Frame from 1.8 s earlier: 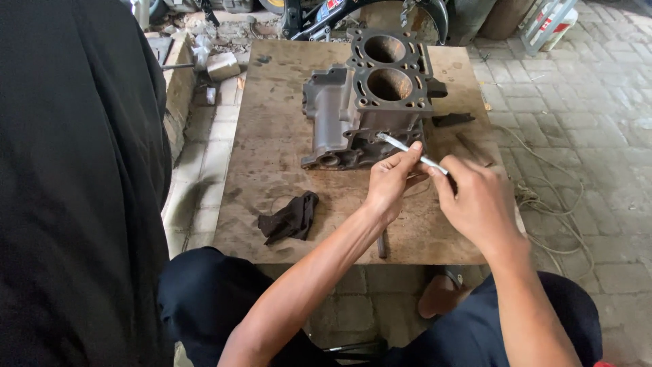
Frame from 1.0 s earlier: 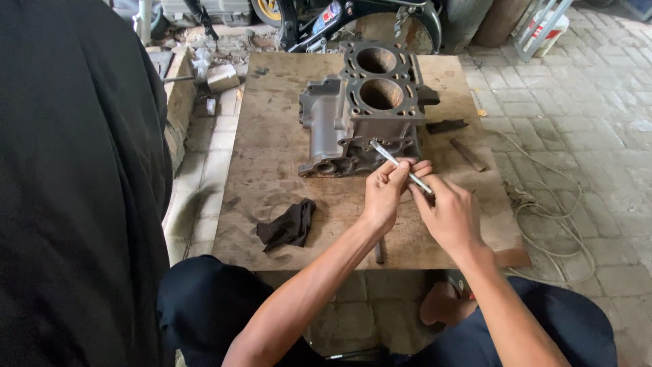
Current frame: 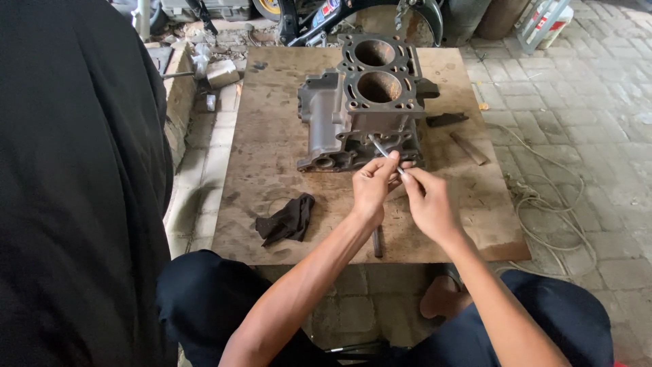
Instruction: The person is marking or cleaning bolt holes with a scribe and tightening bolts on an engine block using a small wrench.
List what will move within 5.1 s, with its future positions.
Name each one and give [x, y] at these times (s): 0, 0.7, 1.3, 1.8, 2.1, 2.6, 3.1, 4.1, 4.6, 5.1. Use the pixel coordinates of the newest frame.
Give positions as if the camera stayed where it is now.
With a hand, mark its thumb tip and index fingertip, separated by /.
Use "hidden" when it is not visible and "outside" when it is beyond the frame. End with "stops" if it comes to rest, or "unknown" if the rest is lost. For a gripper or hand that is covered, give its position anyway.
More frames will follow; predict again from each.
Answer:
small brush with slim pale handle: [393, 162] [395, 162] [393, 165] [388, 164] [394, 160] [391, 162] [389, 167] [398, 162] [408, 170] [406, 165]
left hand: [399, 152]/[400, 160] [394, 147]/[404, 149] [389, 147]/[398, 147] [386, 152]/[389, 156] [388, 150]/[398, 145] [390, 151]/[394, 147] [389, 159]/[395, 158] [390, 150]/[400, 154] [391, 159]/[406, 169] [366, 236]/[360, 234]
right hand: [405, 175]/[396, 180] [399, 179]/[401, 172] [388, 177]/[391, 179] [395, 171]/[391, 179] [402, 161]/[404, 177] [396, 169]/[388, 177] [396, 174]/[401, 193] [400, 166]/[397, 165] [406, 172]/[401, 167] [410, 158]/[402, 160]

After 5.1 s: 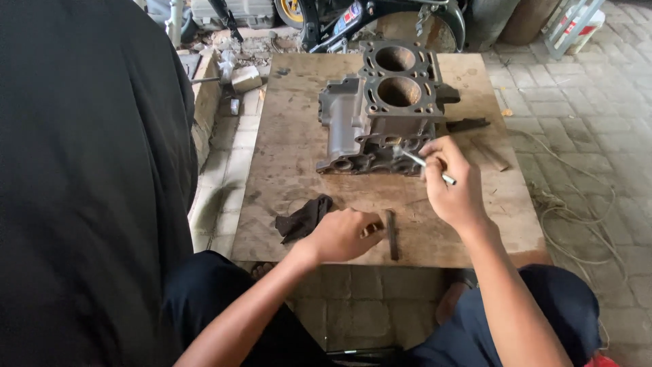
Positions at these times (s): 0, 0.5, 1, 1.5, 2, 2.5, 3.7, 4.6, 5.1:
small brush with slim pale handle: [425, 165] [409, 164] [418, 164] [428, 165] [412, 168] [391, 179] [368, 165] stops
left hand: [384, 235]/[378, 233] [370, 230]/[363, 224] [365, 224]/[360, 219] [368, 223]/[362, 218] [370, 219]/[364, 217] [384, 166]/[389, 171] [354, 182]/[350, 182] [352, 189]/[354, 175] [353, 190]/[358, 178]
right hand: [428, 159]/[421, 161] [412, 165]/[406, 166] [427, 165]/[415, 168] [422, 160]/[416, 170] [415, 167]/[403, 164] [385, 186]/[378, 175] [364, 159]/[373, 166] [365, 156]/[365, 162] [376, 162]/[373, 162]

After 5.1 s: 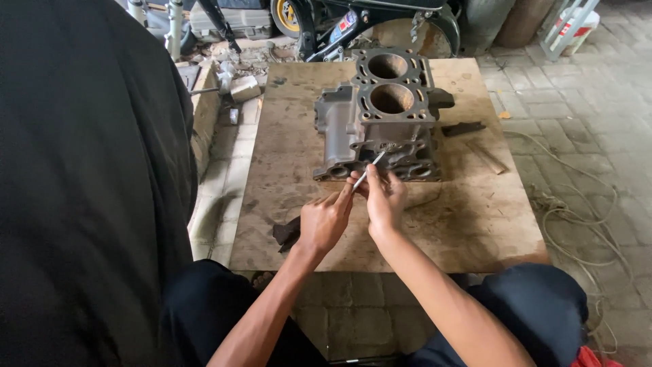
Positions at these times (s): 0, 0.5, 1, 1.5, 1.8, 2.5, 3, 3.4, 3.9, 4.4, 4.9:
small brush with slim pale handle: [367, 172] [361, 172] [360, 173] [360, 169] [363, 169] [358, 175] [360, 167] [358, 167] [359, 163] [363, 142] [364, 141]
left hand: [348, 195]/[352, 184] [347, 184]/[363, 201] [345, 188]/[345, 210] [346, 189]/[340, 191] [346, 180]/[356, 194] [348, 190]/[349, 188] [343, 185]/[343, 181] [343, 176]/[348, 190] [351, 176]/[343, 178] [354, 148]/[349, 141] [357, 148]/[366, 139]
right hand: [370, 167]/[368, 168] [373, 164]/[364, 160] [369, 158]/[363, 166] [367, 159]/[363, 158] [371, 163]/[364, 159] [370, 163]/[357, 158] [369, 153]/[366, 160] [367, 154]/[364, 154] [374, 162]/[368, 167] [374, 158]/[372, 143] [376, 152]/[376, 148]

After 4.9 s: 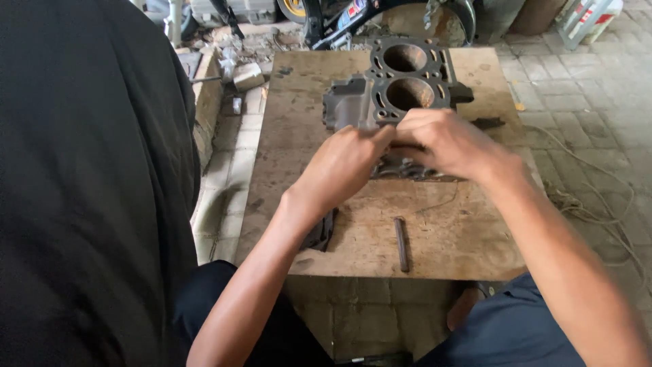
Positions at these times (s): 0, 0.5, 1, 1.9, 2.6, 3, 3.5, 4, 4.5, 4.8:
small brush with slim pale handle: [382, 145] [384, 145] hidden hidden [377, 144] [376, 146] [376, 148] [366, 146] [381, 147] [382, 146]
left hand: [374, 153]/[385, 143] [391, 153]/[370, 157] [384, 156]/[377, 154] [388, 145]/[371, 160] [355, 151]/[360, 156] [372, 148]/[359, 155] [367, 150]/[368, 153] [359, 148]/[358, 150] [376, 149]/[369, 156] [364, 148]/[369, 151]
right hand: [394, 156]/[394, 152] [382, 160]/[392, 152] [389, 158]/[387, 156] [386, 155]/[394, 145] [374, 157]/[383, 146] [366, 155]/[375, 147] [375, 156]/[384, 151] [363, 150]/[374, 143] [375, 156]/[370, 150] [371, 153]/[375, 143]

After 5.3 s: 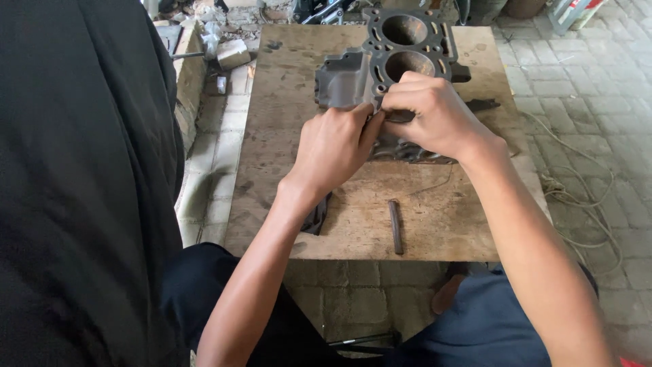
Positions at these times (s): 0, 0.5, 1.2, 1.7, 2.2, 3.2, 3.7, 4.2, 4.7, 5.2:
small brush with slim pale handle: [385, 122] [387, 121] [380, 120] [382, 121] [384, 122] [388, 103] [387, 109] [390, 108] [448, 116] [425, 137]
left hand: [382, 119]/[365, 130] [371, 124]/[372, 125] [376, 126]/[368, 120] [408, 126]/[370, 123] [382, 126]/[376, 119] [391, 103]/[392, 80] [393, 108]/[378, 103] [393, 109]/[380, 117] [368, 109]/[355, 115] [313, 174]/[306, 170]
right hand: [371, 119]/[380, 117] [382, 129]/[384, 130] [372, 133]/[368, 123] [381, 132]/[399, 133] [387, 127]/[385, 124] [387, 108]/[393, 104] [388, 120]/[384, 108] [388, 120]/[385, 108] [429, 110]/[447, 117] [426, 132]/[418, 136]

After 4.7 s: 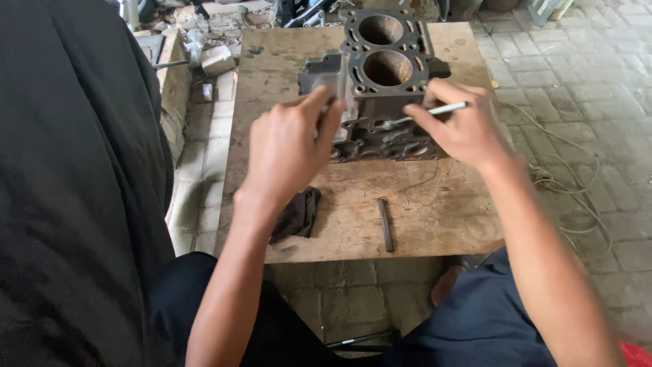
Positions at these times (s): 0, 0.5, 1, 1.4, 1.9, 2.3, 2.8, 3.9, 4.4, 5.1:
small brush with slim pale handle: [426, 113] [406, 135] [433, 129] [412, 147] [421, 146] [424, 130] [415, 143] [428, 130] [420, 145] [412, 142]
left hand: [343, 111]/[332, 118] [296, 178]/[291, 174] [299, 180]/[293, 175] [302, 185]/[297, 178] [305, 186]/[301, 179] [311, 188]/[304, 181] [311, 186]/[302, 179] [309, 188]/[303, 181] [312, 184]/[305, 179] [306, 188]/[299, 181]
right hand: [407, 108]/[425, 114] [407, 130]/[399, 135] [431, 123]/[417, 134] [409, 144]/[399, 147] [415, 135]/[403, 141] [424, 120]/[410, 131] [416, 127]/[402, 139] [429, 120]/[412, 128] [416, 138]/[409, 137] [413, 128]/[401, 141]

